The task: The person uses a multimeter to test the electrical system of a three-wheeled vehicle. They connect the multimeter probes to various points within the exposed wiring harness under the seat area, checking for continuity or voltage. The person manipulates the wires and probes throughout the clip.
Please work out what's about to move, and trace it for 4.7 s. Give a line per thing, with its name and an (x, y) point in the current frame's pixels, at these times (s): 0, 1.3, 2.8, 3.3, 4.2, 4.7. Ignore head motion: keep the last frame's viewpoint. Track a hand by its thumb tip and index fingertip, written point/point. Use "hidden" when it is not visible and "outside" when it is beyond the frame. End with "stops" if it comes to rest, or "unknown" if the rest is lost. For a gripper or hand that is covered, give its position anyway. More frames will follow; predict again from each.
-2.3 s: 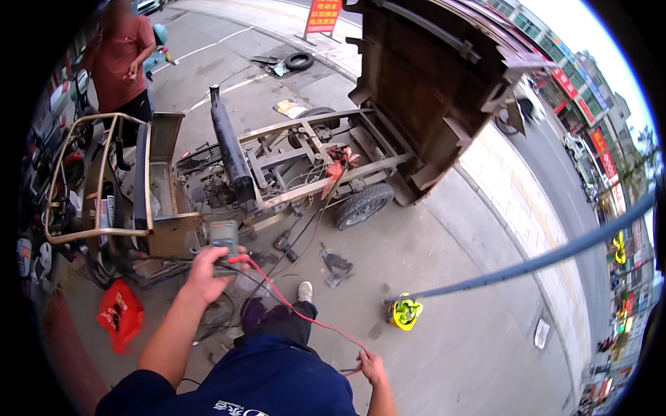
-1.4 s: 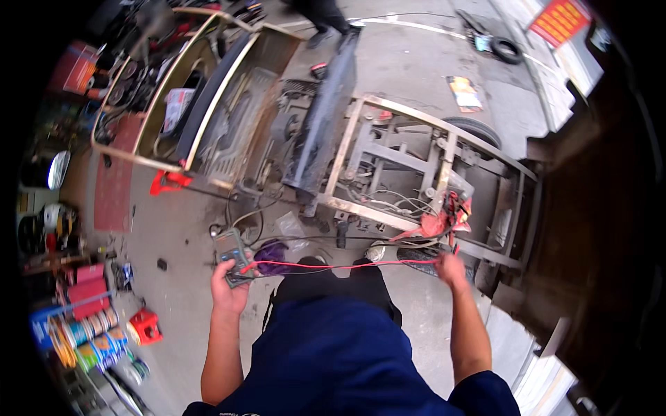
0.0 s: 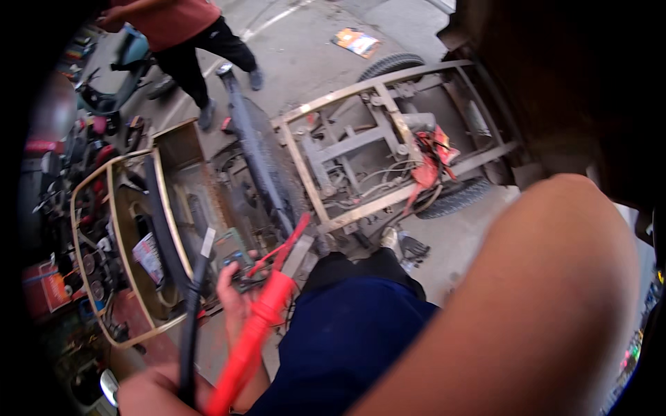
green digital multimeter: (234, 258) (325, 201) (294, 219) (355, 212) (315, 162) (313, 162)
red test probe with lead: (255, 328) hidden (440, 186) (463, 220) (414, 223) (412, 218)
black test probe with lead: (194, 312) hidden hidden hidden (413, 219) hidden
left hand: (228, 268)/(241, 254) (325, 211)/(329, 197) (299, 225)/(298, 210) (368, 225)/(357, 215) (326, 175)/(307, 169) (333, 176)/(320, 169)
right hand: (215, 390)/(207, 380) (471, 246)/(471, 247) (435, 189)/(438, 191) (454, 223)/(456, 227) (415, 218)/(413, 221) (412, 214)/(410, 217)

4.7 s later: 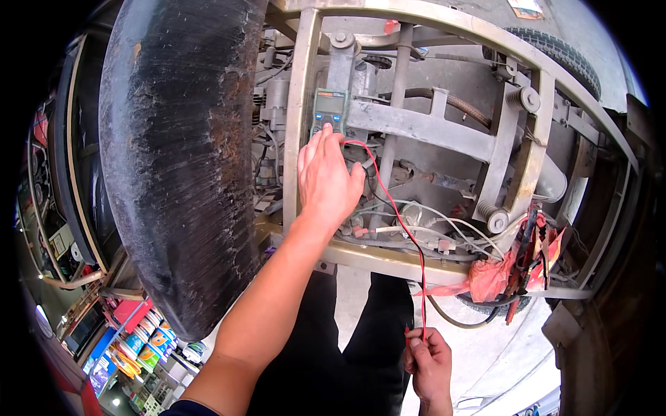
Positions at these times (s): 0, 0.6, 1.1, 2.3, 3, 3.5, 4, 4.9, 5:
red test probe with lead: (409, 343) (408, 341) hidden (403, 334) (462, 269) (456, 278) (451, 310) (449, 299) (447, 297)
black test probe with lead: hidden hidden hidden (408, 332) (462, 257) (464, 255) (463, 262) (460, 277) (459, 274)
white inline fuse holder: hidden hidden hidden (442, 246) (443, 247) (446, 246) (451, 276) (441, 260) (442, 258)
left hand: (352, 165)/(338, 137) (353, 158)/(337, 137) (356, 160)/(339, 137) (405, 349)/(409, 334) (434, 252)/(440, 241) (439, 251)/(444, 241) (441, 289)/(443, 266) (428, 254)/(431, 254) (429, 256)/(429, 248)

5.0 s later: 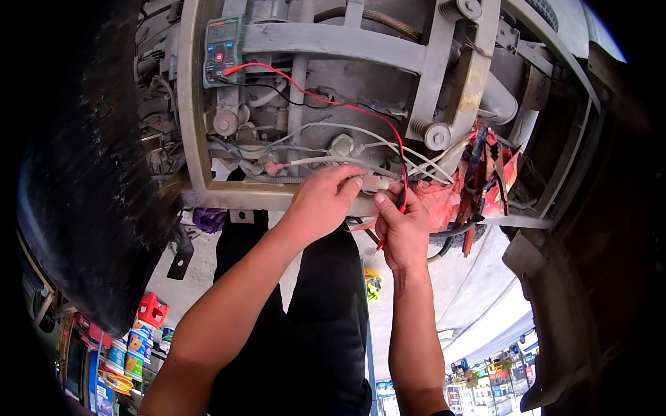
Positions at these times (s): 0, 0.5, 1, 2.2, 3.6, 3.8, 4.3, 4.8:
red test probe with lead: (388, 231) (403, 206) (412, 196) (396, 217) (391, 206) (377, 218) (385, 209) (386, 214)
black test probe with lead: (399, 203) (403, 191) hidden hidden hidden hidden (384, 201) (385, 204)
white inline fuse holder: (373, 184) (371, 183) (368, 180) (368, 177) (357, 174) (358, 179) stops
left hand: (358, 185)/(358, 177) (373, 192)/(375, 173) (374, 193)/(369, 174) (386, 197)/(385, 174) (365, 157)/(370, 162) (364, 167)/(374, 168) (347, 197)/(370, 170) (350, 204)/(369, 179)
right hand: (381, 194)/(383, 188) (385, 178)/(386, 194) (388, 173)/(387, 188) (389, 162)/(380, 183) (385, 163)/(379, 182) (386, 171)/(376, 184) (359, 189)/(379, 178) (359, 199)/(377, 180)

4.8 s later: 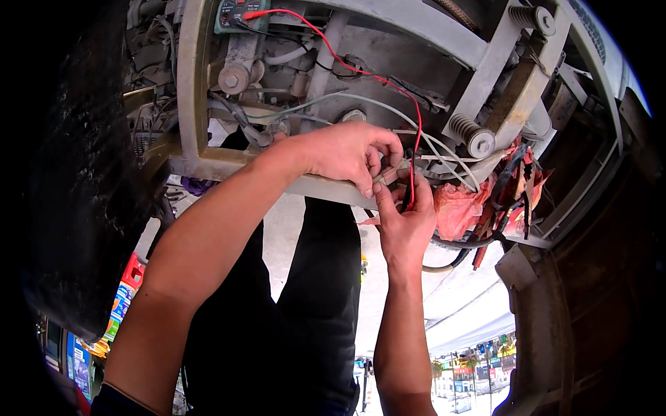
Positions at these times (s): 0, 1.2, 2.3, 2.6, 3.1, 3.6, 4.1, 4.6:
red test probe with lead: (404, 211) (403, 215) (402, 218) (401, 215) (426, 211) (386, 224) (380, 216) (386, 218)
black test probe with lead: (404, 200) (411, 198) (407, 198) (415, 199) (427, 201) (408, 189) (401, 187) (406, 185)
white inline fuse holder: (387, 176) (385, 166) (379, 166) (382, 165) (387, 171) (390, 173) (392, 166) (392, 163)
left hand: (367, 194)/(391, 169) (376, 176)/(383, 162) (368, 171)/(379, 151) (370, 170)/(378, 159) (368, 180)/(375, 159) (367, 181)/(368, 168) (370, 171)/(376, 160) (376, 156)/(377, 147)
right hand: (376, 190)/(398, 172) (414, 162)/(409, 169) (397, 159)/(389, 170) (409, 156)/(401, 166) (441, 172)/(426, 176) (388, 172)/(382, 188) (394, 162)/(386, 178) (393, 168)/(390, 179)

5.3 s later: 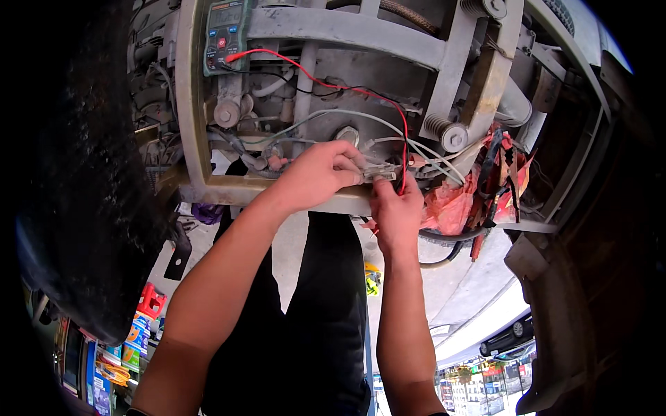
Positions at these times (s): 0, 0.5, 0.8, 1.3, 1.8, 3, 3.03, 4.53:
red test probe with lead: (385, 216) (401, 204) (401, 204) (403, 207) (412, 208) (425, 195) (425, 195) (402, 215)
black test probe with lead: (398, 187) hidden hidden hidden hidden (420, 185) (420, 185) (382, 196)
white inline fuse holder: (380, 173) (372, 178) (373, 179) (376, 180) (383, 176) (386, 192) stops
left hand: (359, 178)/(360, 169) (350, 184)/(353, 174) (350, 183)/(350, 176) (352, 184)/(350, 177) (348, 176)/(347, 167) (351, 177)/(354, 163) (350, 176)/(353, 163) (342, 192)/(345, 181)
right hand: (382, 176)/(382, 180) (397, 168)/(390, 180) (400, 168)/(392, 178) (403, 171)/(391, 180) (416, 171)/(408, 181) (413, 177)/(414, 193) (413, 176)/(414, 193) (385, 192)/(386, 191)

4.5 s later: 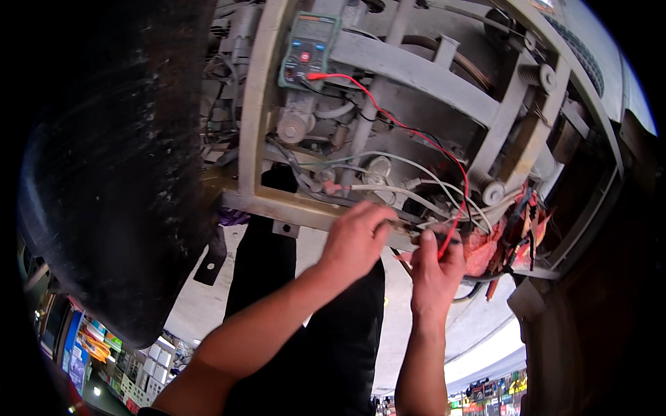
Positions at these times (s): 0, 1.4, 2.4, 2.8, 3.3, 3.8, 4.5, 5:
red test probe with lead: (439, 255) (382, 269) (430, 252) (461, 248) (378, 259) (448, 334) (530, 282) (506, 283)
black test probe with lead: (425, 235) (382, 258) (427, 229) (423, 227) (400, 220) (377, 212) (397, 227) (410, 237)
left hand: (386, 226)/(391, 216) (362, 232)/(369, 215) (396, 231)/(406, 216) (397, 224)/(405, 213) (389, 221)/(397, 209) (381, 214)/(388, 202) (383, 225)/(390, 213) (393, 232)/(401, 221)
right hand: (428, 232)/(428, 231) (375, 252)/(385, 244) (416, 232)/(418, 229) (460, 234)/(460, 233) (370, 270)/(372, 236) (433, 346)/(437, 346) (527, 282)/(535, 276) (508, 287)/(510, 285)

